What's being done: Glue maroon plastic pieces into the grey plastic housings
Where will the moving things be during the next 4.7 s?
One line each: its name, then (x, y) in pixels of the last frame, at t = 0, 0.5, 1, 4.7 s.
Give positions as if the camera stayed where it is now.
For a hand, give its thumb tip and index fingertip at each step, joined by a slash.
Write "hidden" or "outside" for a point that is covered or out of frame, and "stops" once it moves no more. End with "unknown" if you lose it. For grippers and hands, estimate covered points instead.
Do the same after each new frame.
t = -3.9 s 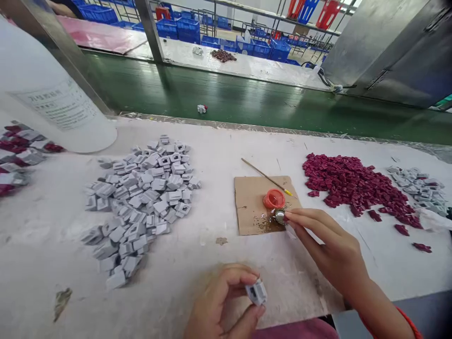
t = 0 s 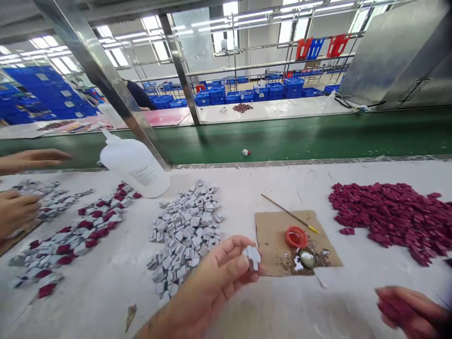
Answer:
grey plastic housing: (251, 257) outside hidden hidden
maroon plastic piece: hidden (320, 264) (305, 257) hidden
left hand: (252, 256)/(255, 250) outside/(276, 317) unknown

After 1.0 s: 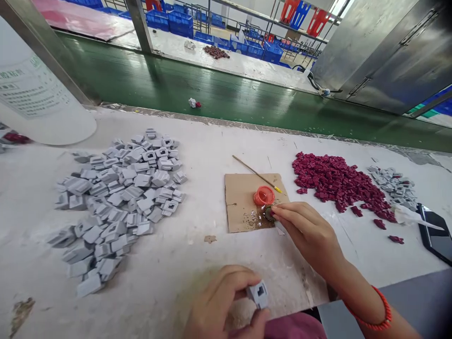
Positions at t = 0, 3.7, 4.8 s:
maroon plastic piece: hidden (281, 215) (260, 277)
right hand: (280, 216)/(271, 213) (289, 219)/(282, 214) (273, 282)/(266, 282)

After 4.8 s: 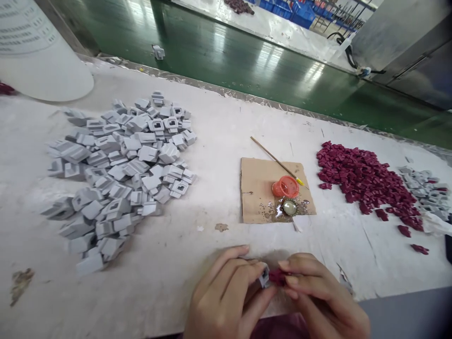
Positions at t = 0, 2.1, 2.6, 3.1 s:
left hand: (266, 282)/(265, 275) (212, 142)/(209, 137) (298, 313)/(252, 270) unknown

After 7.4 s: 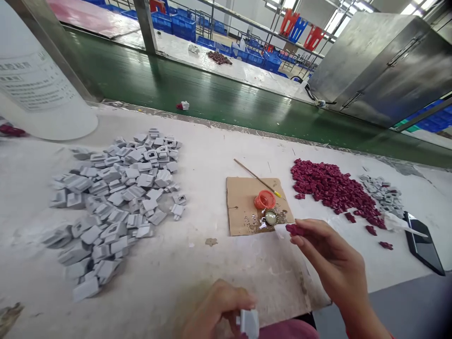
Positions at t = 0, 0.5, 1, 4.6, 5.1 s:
grey plastic housing: hidden (248, 295) (244, 286) hidden hidden
maroon plastic piece: (295, 230) (274, 218) (272, 217) hidden hidden
right hand: (297, 237)/(295, 226) (283, 222)/(273, 216) (281, 219)/(274, 217) (285, 219)/(279, 216) (282, 219)/(274, 216)

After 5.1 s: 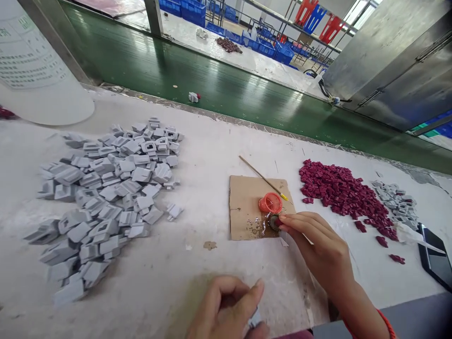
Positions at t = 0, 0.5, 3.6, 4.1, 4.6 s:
maroon plastic piece: (280, 222) (261, 294) hidden hidden hidden
maroon plastic piece: hidden hidden (298, 234) (281, 223) (286, 232)
right hand: (289, 225)/(281, 222) (269, 300)/(267, 294) (306, 242)/(302, 232) (289, 226)/(279, 223) (294, 242)/(289, 235)

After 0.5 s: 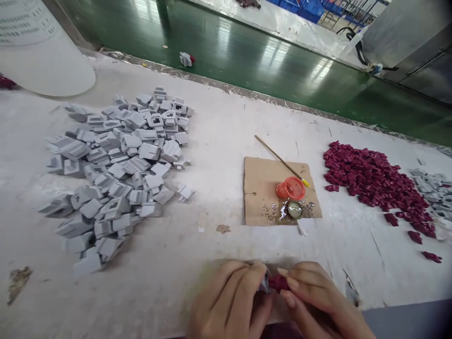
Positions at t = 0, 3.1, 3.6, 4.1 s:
maroon plastic piece: hidden (326, 225) (303, 211) (311, 222)
right hand: (286, 288)/(287, 285) (334, 234)/(331, 223) (313, 215)/(301, 211) (318, 233)/(315, 226)

